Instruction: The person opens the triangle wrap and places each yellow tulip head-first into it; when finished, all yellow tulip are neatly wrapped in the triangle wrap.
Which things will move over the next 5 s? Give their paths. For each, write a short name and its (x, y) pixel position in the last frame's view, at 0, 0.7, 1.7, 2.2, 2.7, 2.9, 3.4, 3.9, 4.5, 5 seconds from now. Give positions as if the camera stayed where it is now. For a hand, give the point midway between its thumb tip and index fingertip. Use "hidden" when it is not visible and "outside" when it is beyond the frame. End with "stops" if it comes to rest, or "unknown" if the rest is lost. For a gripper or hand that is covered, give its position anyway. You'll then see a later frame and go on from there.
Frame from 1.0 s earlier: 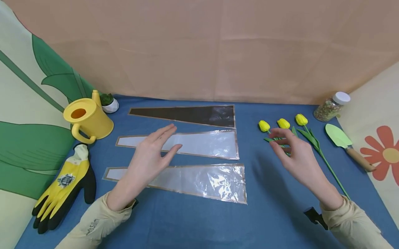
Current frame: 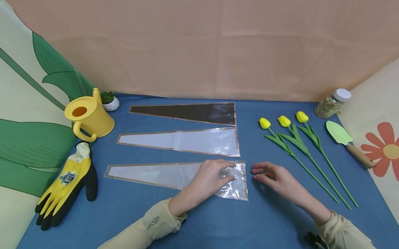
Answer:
right hand: (251, 171) (249, 173) (245, 172) (244, 167) (242, 168) (241, 168) (237, 168) (236, 169) (239, 168) (243, 168)

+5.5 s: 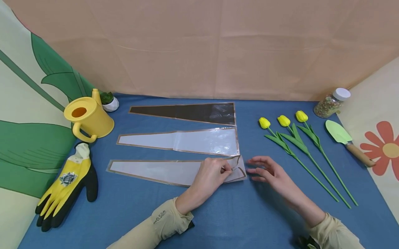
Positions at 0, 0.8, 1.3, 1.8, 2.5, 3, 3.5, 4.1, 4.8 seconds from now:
yellow tulip with green stem: (292, 156) (292, 156) (293, 156) (293, 156) (296, 156) (299, 154) (307, 149) (310, 147) (303, 154)
right hand: (251, 163) (294, 156) (290, 156) (290, 156) (291, 158) (293, 154) (304, 146) (307, 145) (299, 154)

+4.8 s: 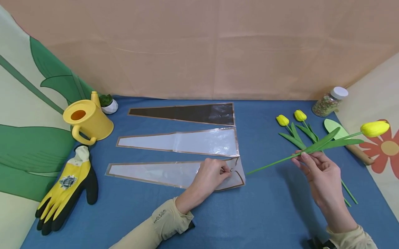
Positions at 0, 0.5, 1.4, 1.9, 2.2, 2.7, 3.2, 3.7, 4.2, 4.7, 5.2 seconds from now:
yellow tulip with green stem: (302, 153) (291, 157) (280, 165) (271, 167) (266, 167) (260, 167) (252, 169) (246, 168) (238, 169) stops
right hand: (298, 153) (287, 157) (277, 164) (268, 167) (264, 167) (256, 167) (249, 170) (244, 169) (238, 169) (236, 169) (240, 172)

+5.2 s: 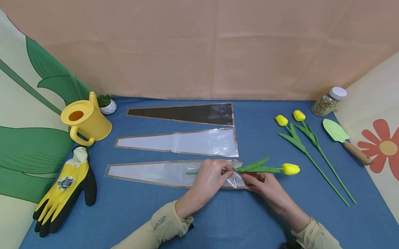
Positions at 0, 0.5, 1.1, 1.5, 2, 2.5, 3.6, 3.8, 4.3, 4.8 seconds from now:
yellow tulip with green stem: (236, 170) (235, 171) (241, 172) (242, 171) (244, 173) (238, 173) (221, 171) (220, 171) (215, 171) (209, 172)
right hand: (240, 173) (251, 175) (268, 172) (279, 168) (279, 170) (271, 169) (251, 169) (250, 168) (245, 168) (240, 171)

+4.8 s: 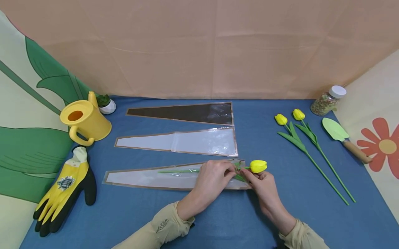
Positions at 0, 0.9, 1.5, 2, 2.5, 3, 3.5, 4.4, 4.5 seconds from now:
yellow tulip with green stem: (209, 171) (206, 170) (206, 171) (205, 172) (204, 172) (202, 173) (199, 174) (189, 175) (189, 175)
right hand: (240, 170) (243, 169) (255, 167) (257, 170) (257, 170) (255, 171) (251, 172) (242, 174) (241, 174)

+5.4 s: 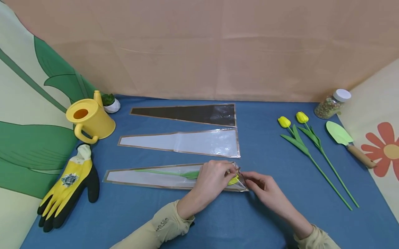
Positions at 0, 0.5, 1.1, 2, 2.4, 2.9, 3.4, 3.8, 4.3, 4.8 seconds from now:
left hand: (233, 174) (234, 174) (235, 175) (226, 159) (222, 140) (228, 131) (228, 135) (226, 140) stops
right hand: (239, 177) (238, 176) (242, 175) (253, 160) (247, 142) (241, 138) (237, 138) (237, 138) (234, 137) (233, 134)

